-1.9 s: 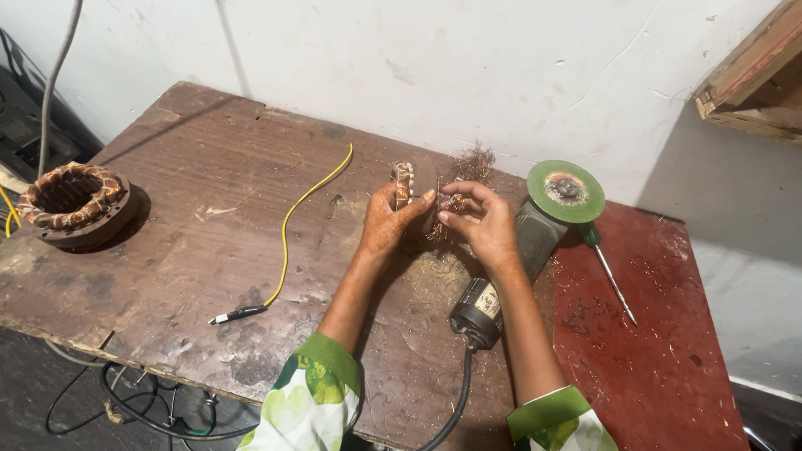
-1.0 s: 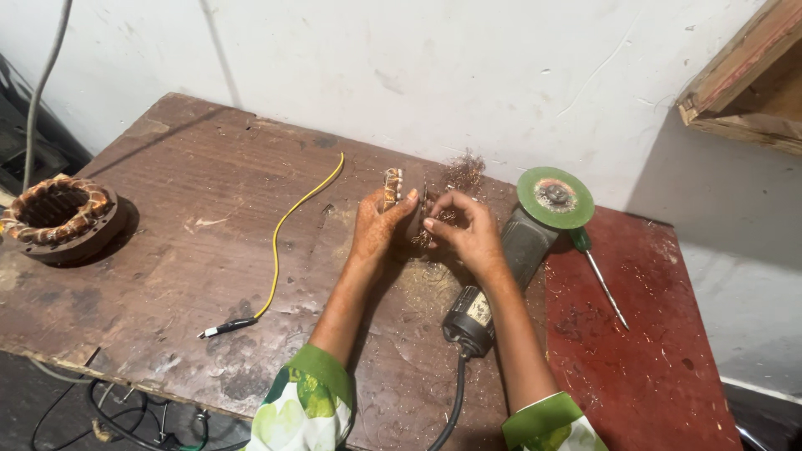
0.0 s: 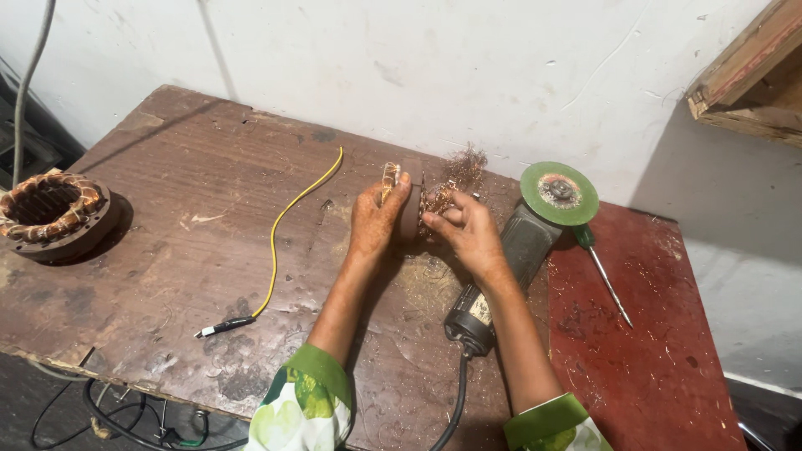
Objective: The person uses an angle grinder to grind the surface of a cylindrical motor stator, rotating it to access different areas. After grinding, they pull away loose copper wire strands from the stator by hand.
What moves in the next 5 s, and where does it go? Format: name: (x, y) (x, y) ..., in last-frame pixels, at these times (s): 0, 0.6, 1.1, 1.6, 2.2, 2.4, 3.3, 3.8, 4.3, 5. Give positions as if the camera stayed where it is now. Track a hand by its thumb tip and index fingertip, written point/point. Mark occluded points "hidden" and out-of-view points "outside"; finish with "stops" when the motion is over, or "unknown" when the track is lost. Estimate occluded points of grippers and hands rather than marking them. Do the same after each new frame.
motor stator with frayed copper windings: (411, 205) (411, 208) (424, 206) (425, 199) (405, 246) (419, 254) (386, 213) stops
left hand: (406, 170)/(411, 184) (418, 186)/(417, 196) (430, 196)/(428, 195) (440, 184)/(421, 162) (441, 194)/(425, 167) (443, 194)/(428, 169) (465, 220)/(461, 159) (468, 233)/(459, 175) (455, 252)/(462, 198) (463, 252)/(458, 187)
right hand: (427, 217)/(450, 189) (427, 207)/(439, 202) (443, 188)/(445, 205) (442, 143)/(450, 184) (434, 140)/(437, 179) (437, 136)/(442, 183) (505, 242)/(513, 236) (393, 223)/(390, 209) (405, 235)/(397, 216) (411, 225)/(404, 213)

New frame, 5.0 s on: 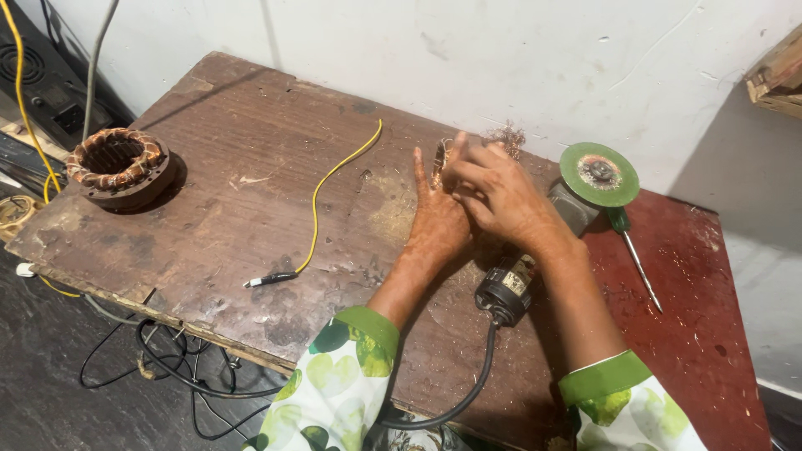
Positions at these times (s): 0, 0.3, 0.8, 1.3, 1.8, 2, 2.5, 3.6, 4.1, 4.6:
angle grinder with green disc: (561, 219) (561, 219) (548, 234) (553, 231) (552, 235) (552, 235) (550, 227) stops
left hand: (498, 225)/(498, 162) (505, 211)/(517, 159) (502, 201)/(511, 142) (537, 248)/(547, 214) (540, 320)/(513, 224) (531, 305)/(505, 227) (555, 246)/(546, 187) (461, 158)/(520, 134) (384, 123)/(500, 142) (499, 195)/(508, 182)
right hand: (452, 195)/(446, 184) (535, 226)/(561, 212) (519, 239)/(542, 243) (527, 240)/(532, 243) (539, 238)/(536, 246) (543, 240)/(533, 251) (528, 251)/(545, 226) (488, 216)/(494, 198) (508, 208)/(515, 193) (492, 199)/(500, 172)

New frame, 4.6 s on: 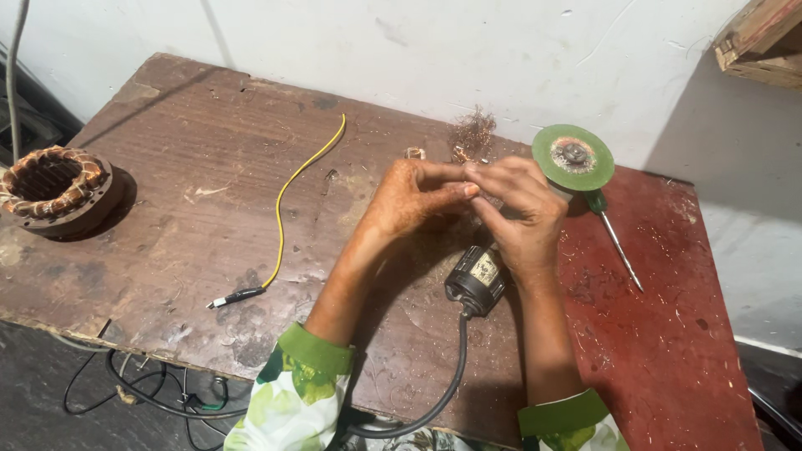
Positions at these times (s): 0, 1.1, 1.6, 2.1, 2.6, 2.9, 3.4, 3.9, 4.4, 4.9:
angle grinder with green disc: (489, 262) (489, 262) (489, 262) (489, 262) (527, 218) (529, 216) (531, 217) (551, 175) (560, 190) (575, 197)
left hand: (474, 189)/(482, 174) (480, 191)/(489, 196) (476, 183)/(477, 190) (475, 201)/(478, 184) (507, 306)/(462, 229) (513, 286)/(486, 250) (511, 280)/(486, 234) (512, 293)/(489, 213) (528, 307)/(498, 241) (504, 313)/(503, 236)
right hand: (468, 192)/(474, 165) (435, 274)/(515, 146) (469, 276)/(541, 154) (437, 245)/(471, 146) (520, 259)/(558, 232) (534, 242)/(524, 230) (534, 227)/(501, 216) (539, 202)/(529, 151) (548, 219)/(533, 169) (584, 226)/(553, 174)

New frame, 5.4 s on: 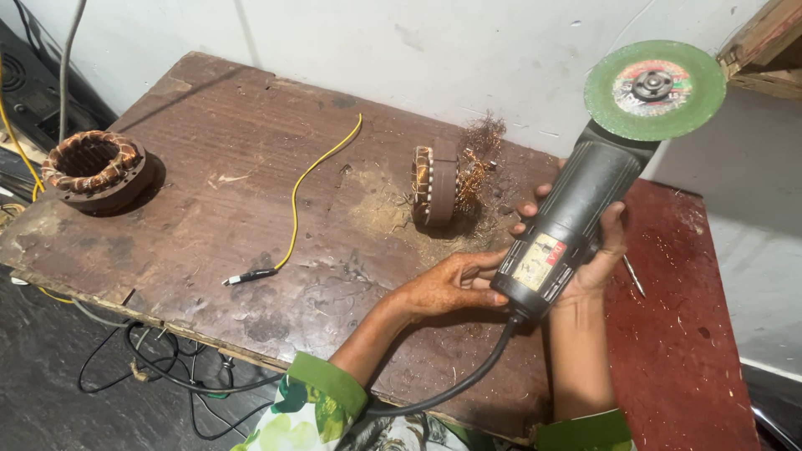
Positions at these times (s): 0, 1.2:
angle grinder with green disc: (584, 200) (567, 201)
right hand: (612, 215)/(561, 173) (581, 210)/(543, 176)

